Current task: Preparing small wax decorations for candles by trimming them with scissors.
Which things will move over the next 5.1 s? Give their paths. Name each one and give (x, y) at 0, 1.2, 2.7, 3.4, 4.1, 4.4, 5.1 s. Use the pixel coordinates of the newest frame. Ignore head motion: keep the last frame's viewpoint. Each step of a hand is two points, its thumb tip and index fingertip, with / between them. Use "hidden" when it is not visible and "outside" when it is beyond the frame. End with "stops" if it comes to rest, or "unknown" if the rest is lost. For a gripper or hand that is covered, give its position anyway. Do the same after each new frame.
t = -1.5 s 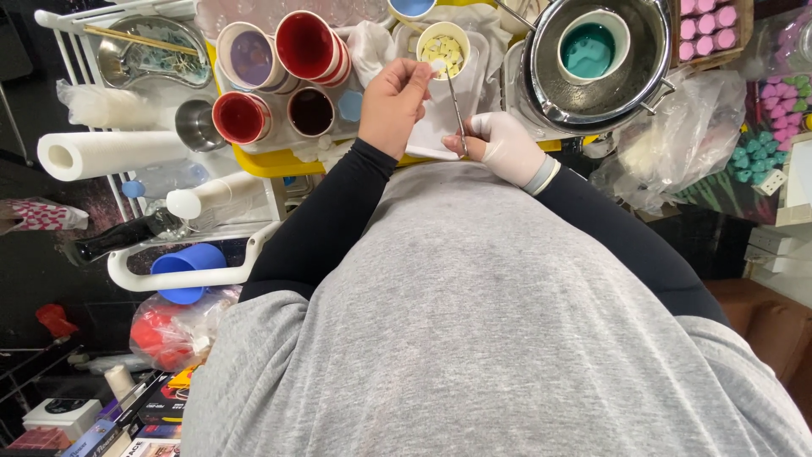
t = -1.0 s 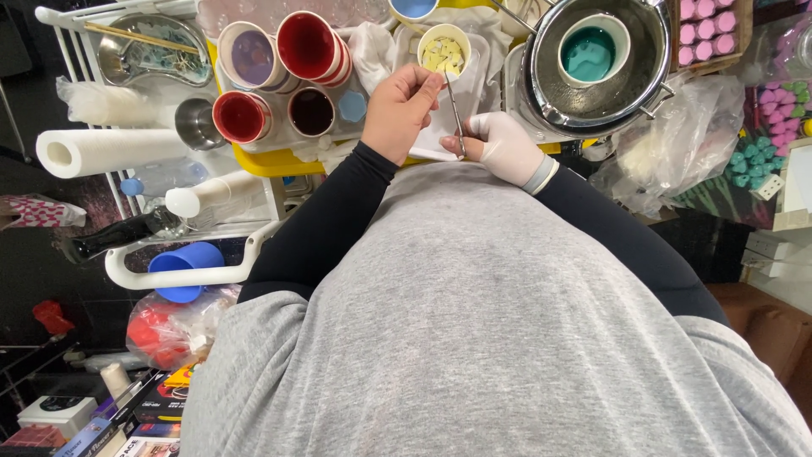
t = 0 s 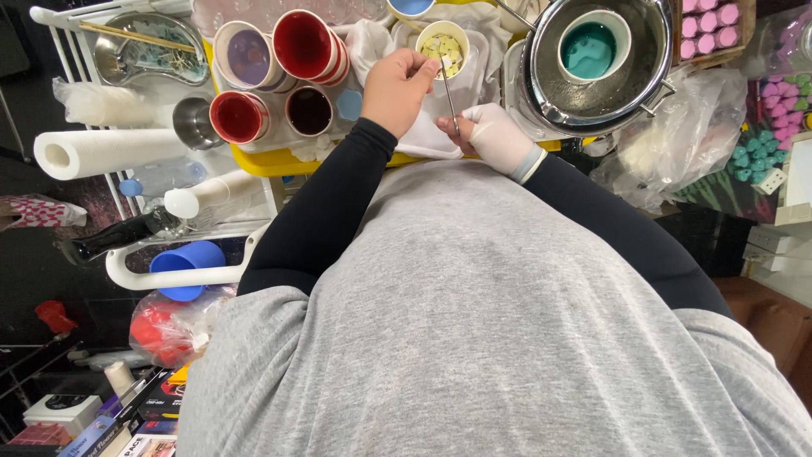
small pale yellow wax piece: (438, 62) (415, 70) (434, 76) (438, 75) (439, 58) (440, 45) hidden
left hand: (435, 63)/(434, 72) (421, 80)/(415, 48) (421, 78)/(430, 83) (428, 77)/(436, 81) (436, 52)/(435, 64) (437, 44)/(427, 51) (407, 92)/(396, 80)
right hand: (439, 120)/(461, 145) (443, 129)/(459, 150) (438, 150)/(448, 157) (438, 142)/(447, 154) (436, 103)/(454, 129) (442, 105)/(456, 128) (446, 131)/(465, 155)

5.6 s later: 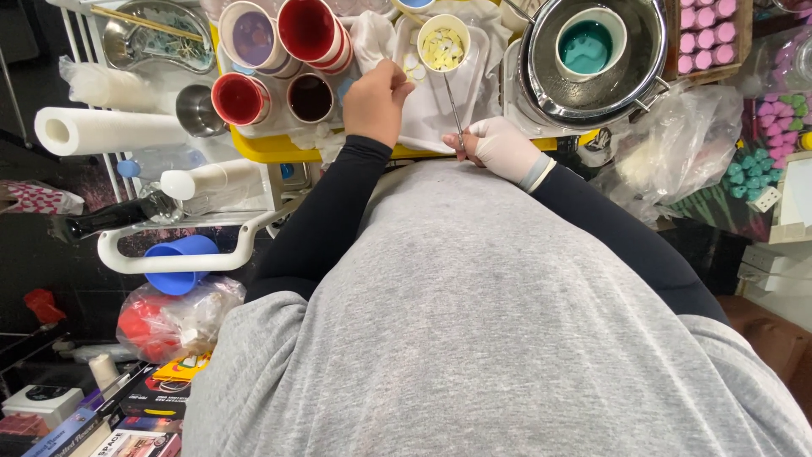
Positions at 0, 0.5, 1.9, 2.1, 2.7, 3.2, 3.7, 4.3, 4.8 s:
small metal scissors: (454, 112) (445, 127) (451, 128) (450, 126) (448, 124) (450, 125) (451, 132) (450, 134) (462, 101)
small pale yellow wax piece: (409, 79) (423, 81) (439, 90) (439, 90) (437, 89) (436, 94) (435, 104) (421, 86) (442, 123)
left hand: (408, 86)/(396, 82) (410, 84)/(401, 57) (424, 90)/(384, 42) (425, 90)/(385, 42) (422, 89)/(385, 43) (424, 93)/(393, 44) (429, 100)/(434, 75) (417, 83)/(420, 84) (436, 114)/(447, 114)
right hand: (444, 139)/(465, 162) (438, 155)/(444, 161) (443, 156)/(450, 164) (443, 156)/(450, 164) (441, 155)/(448, 164) (442, 156)/(455, 168) (447, 160)/(463, 171) (449, 164)/(468, 176) (448, 124)/(447, 124)

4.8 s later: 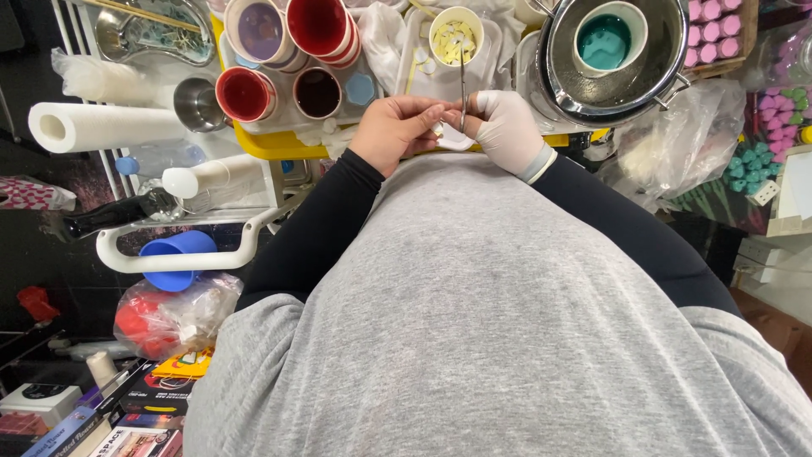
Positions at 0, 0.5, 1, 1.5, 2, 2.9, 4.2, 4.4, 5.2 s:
small pale yellow wax piece: (443, 116) (447, 113) (447, 116) (441, 61) (451, 68) (451, 68) (456, 38) (451, 44) (458, 56)
left hand: (437, 107)/(448, 106) (417, 102)/(426, 92) (439, 113)/(442, 118) (430, 65)/(435, 70) (439, 72)/(444, 75) (440, 75)/(443, 78) (451, 42)/(447, 28) (448, 44)/(455, 12) (450, 60)/(425, 4)
right hand: (449, 117)/(447, 117) (456, 117)/(455, 120) (460, 120)/(458, 121) (450, 138)/(464, 151) (448, 137)/(460, 150) (449, 135)/(463, 152) (468, 108)/(462, 124) (462, 112)/(472, 139) (457, 133)/(468, 147)

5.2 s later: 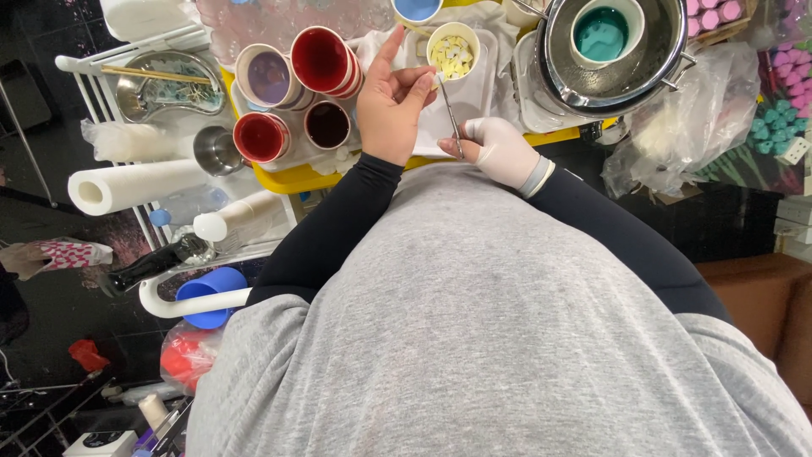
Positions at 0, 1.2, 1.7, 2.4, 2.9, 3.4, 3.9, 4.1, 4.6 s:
small metal scissors: (450, 116) (452, 116) (453, 112) (454, 104) (472, 108) (464, 115) (467, 120) (470, 124) (475, 132)
left hand: (428, 79)/(399, 31) (434, 78)/(380, 17) (431, 78)/(395, 37) (435, 69)/(407, 37) (440, 67)/(430, 39) (425, 94)/(416, 80) (425, 104)/(417, 82) (427, 109)/(420, 80) (433, 117)/(423, 97)
right hand: (442, 146)/(456, 157) (444, 144)/(454, 156) (444, 140)/(452, 154) (444, 124)/(466, 146) (462, 127)/(476, 151) (459, 142)/(472, 162) (462, 149)/(476, 167) (467, 153)/(479, 170) (473, 160)/(486, 175)

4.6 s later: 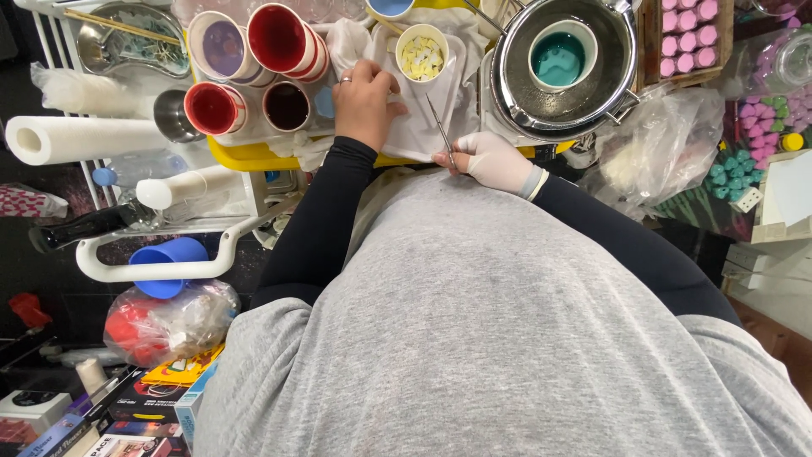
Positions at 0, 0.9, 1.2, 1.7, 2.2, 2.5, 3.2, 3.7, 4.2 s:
small pale yellow wax piece: (392, 96) (406, 84) (411, 79) (418, 82) (426, 89) (428, 88) (427, 86) (425, 85) (426, 93)
left hand: (403, 111)/(394, 90) (399, 88)/(403, 74) (402, 85)/(407, 87) (405, 86)/(410, 89) (414, 91)/(419, 97) (415, 92)/(420, 96) (414, 90)/(419, 95) (414, 89)/(417, 93) (417, 99)/(420, 102)
right hand: (437, 159)/(449, 175) (425, 150)/(437, 166) (423, 157)/(433, 165) (425, 157)/(434, 166) (424, 158)/(435, 166) (423, 156)/(434, 166) (421, 155)/(431, 163) (425, 151)/(431, 161) (427, 155)/(438, 165)

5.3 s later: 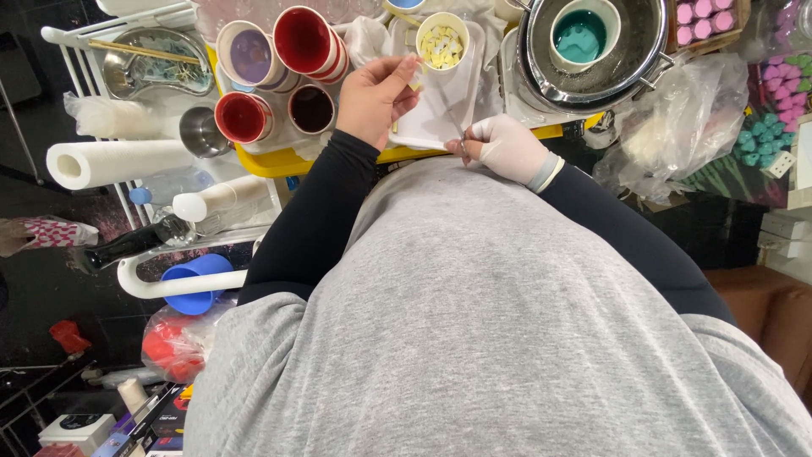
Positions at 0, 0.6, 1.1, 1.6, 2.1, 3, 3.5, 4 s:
small metal scissors: (457, 129) (471, 90) (455, 109) (453, 107) (453, 106) (451, 97) (458, 92) (445, 110)
small pale yellow wax piece: (417, 69) (445, 107) (432, 70) (440, 68) (442, 71) (442, 62) (432, 44) (422, 60)
left hand: (410, 63)/(417, 66) (436, 108)/(443, 113) (424, 76)/(430, 72) (432, 76)/(439, 77) (433, 78)/(439, 76) (438, 63)/(439, 66) (429, 49)/(429, 48) (410, 60)/(414, 53)
right hand: (460, 143)/(460, 158) (454, 112)/(451, 116) (444, 138)/(455, 152) (442, 136)/(453, 147) (441, 134)/(449, 143) (443, 111)/(459, 131) (448, 113)/(459, 135) (436, 140)/(448, 152)

